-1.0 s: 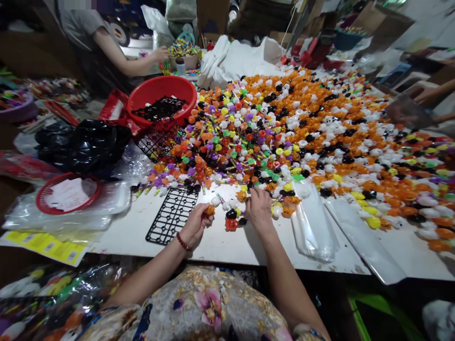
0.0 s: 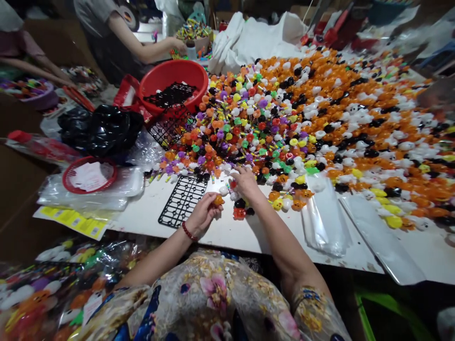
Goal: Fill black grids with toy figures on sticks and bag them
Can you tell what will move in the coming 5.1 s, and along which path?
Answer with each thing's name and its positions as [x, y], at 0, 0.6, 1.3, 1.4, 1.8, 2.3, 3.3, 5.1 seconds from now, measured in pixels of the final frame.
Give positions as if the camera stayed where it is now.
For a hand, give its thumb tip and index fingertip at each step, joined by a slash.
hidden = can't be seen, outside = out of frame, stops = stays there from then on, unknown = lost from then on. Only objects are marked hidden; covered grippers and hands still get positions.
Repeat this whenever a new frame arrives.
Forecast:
orange pumpkin figure: [218, 201] [217, 201] [225, 212] [227, 214] [227, 212] [230, 215] [235, 222] [240, 215]
red-capped toy stick: hidden [228, 203] [230, 215] [231, 217] [232, 216] [233, 218] [245, 220] [248, 221]
left hand: [218, 194]/[217, 197] [217, 188]/[219, 197] [229, 200]/[224, 211] [229, 201]/[224, 212] [231, 202]/[227, 212] [233, 202]/[227, 215] [248, 219]/[242, 220] [243, 204]/[239, 211]
right hand: [235, 183]/[230, 178] [230, 207]/[224, 195] [230, 217]/[225, 217] [230, 218]/[224, 217] [234, 219]/[231, 215] [233, 222]/[230, 223] [240, 223]/[238, 212] [249, 224]/[243, 221]

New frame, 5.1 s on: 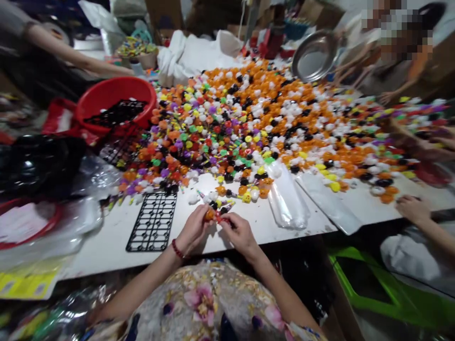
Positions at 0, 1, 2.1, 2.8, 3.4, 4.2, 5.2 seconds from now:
orange pumpkin figure: [210, 215] [213, 216] hidden [210, 209] hidden hidden [249, 227]
red-capped toy stick: [220, 219] [220, 222] hidden [202, 219] [254, 222] stops
white ghost figure: [193, 198] [193, 198] [193, 198] [194, 195] [195, 193] [188, 203] [202, 211]
white-capped toy stick: [205, 198] [205, 198] hidden hidden hidden [215, 195] [215, 216]
left hand: [210, 204]/[210, 212] [210, 201]/[211, 214] [203, 205]/[207, 212] [199, 201]/[201, 200] [195, 206]/[200, 193] [196, 203]/[191, 200] [203, 204]/[203, 212]

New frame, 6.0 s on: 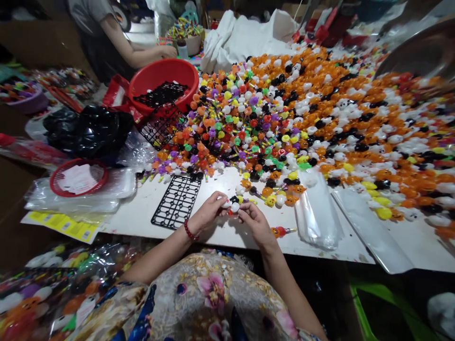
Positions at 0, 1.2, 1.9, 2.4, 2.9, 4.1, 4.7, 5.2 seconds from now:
white ghost figure: [227, 204] [226, 217] [224, 219] [229, 213] [230, 220] [228, 216] [275, 199] [280, 199]
white-capped toy stick: [235, 207] hidden [231, 224] [237, 219] [235, 225] [232, 220] [258, 215] [279, 211]
left hand: [231, 196]/[226, 200] [234, 220]/[234, 220] [236, 218]/[232, 221] [234, 204]/[227, 210] [234, 206]/[227, 215] [227, 198]/[224, 210] [225, 184]/[227, 185] [225, 170]/[225, 168]

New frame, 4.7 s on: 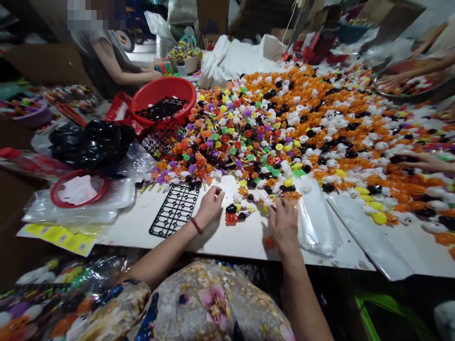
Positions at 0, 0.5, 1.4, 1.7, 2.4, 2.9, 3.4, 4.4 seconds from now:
white-capped toy stick: [255, 222] [275, 217] stops
purple-capped toy stick: hidden hidden [237, 207] [236, 206] [234, 207] [233, 215] [232, 218] hidden
orange pumpkin figure: hidden hidden hidden [213, 176] [225, 205] [227, 214] [226, 213] hidden
left hand: [222, 192]/[224, 193] [222, 178]/[223, 177] [216, 176]/[216, 171] [215, 183]/[216, 181] [228, 199]/[224, 202] [226, 201]/[224, 210] [225, 204]/[225, 210] [209, 189]/[212, 187]
right hand: [267, 206]/[265, 200] [231, 194]/[227, 184] [237, 213]/[233, 200] [236, 211]/[234, 199] [236, 214]/[231, 201] [234, 219]/[228, 208] [229, 220]/[227, 212] [237, 205]/[229, 191]

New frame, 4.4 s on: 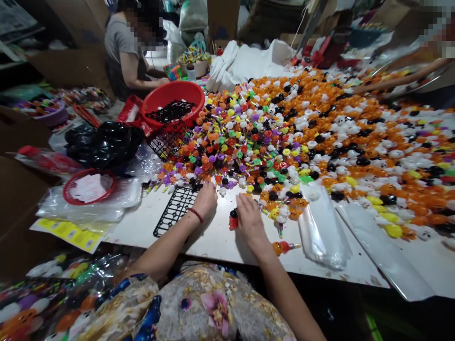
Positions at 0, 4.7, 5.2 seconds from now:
handful of toy figures: hidden [326, 153] [289, 135]
left hand: [214, 192]/[216, 190] [338, 146]/[325, 147] [306, 123]/[288, 120]

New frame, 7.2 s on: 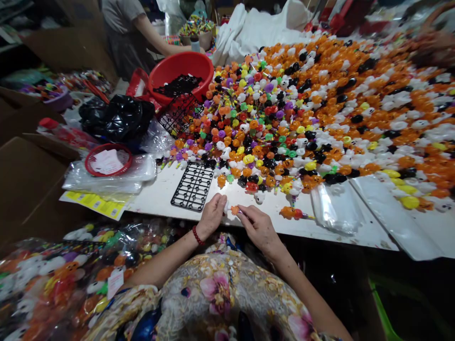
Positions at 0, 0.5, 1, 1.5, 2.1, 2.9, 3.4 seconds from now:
white ghost figure: [227, 208] [243, 196] [256, 200] [269, 204] stops
orange-capped toy stick: [236, 210] [253, 200] [279, 201] stops
orange pumpkin figure: [221, 181] [221, 181] [214, 182] [208, 191] [226, 204] hidden hidden
green-capped toy stick: hidden hidden hidden [224, 184] [233, 207] hidden hidden
white skull figure: hidden hidden hidden hidden hidden [220, 192] [205, 188]
left hand: [227, 195]/[222, 207] [226, 192]/[228, 200] [218, 184]/[217, 180] [208, 184]/[208, 189] [226, 194]/[223, 204] [224, 197]/[221, 193] [203, 171]/[204, 184]
right hand: [238, 213]/[232, 209] [257, 203]/[250, 198] [228, 177]/[224, 174] [221, 186]/[219, 176] [234, 206]/[230, 208] [227, 179]/[220, 175] [223, 190]/[217, 180]

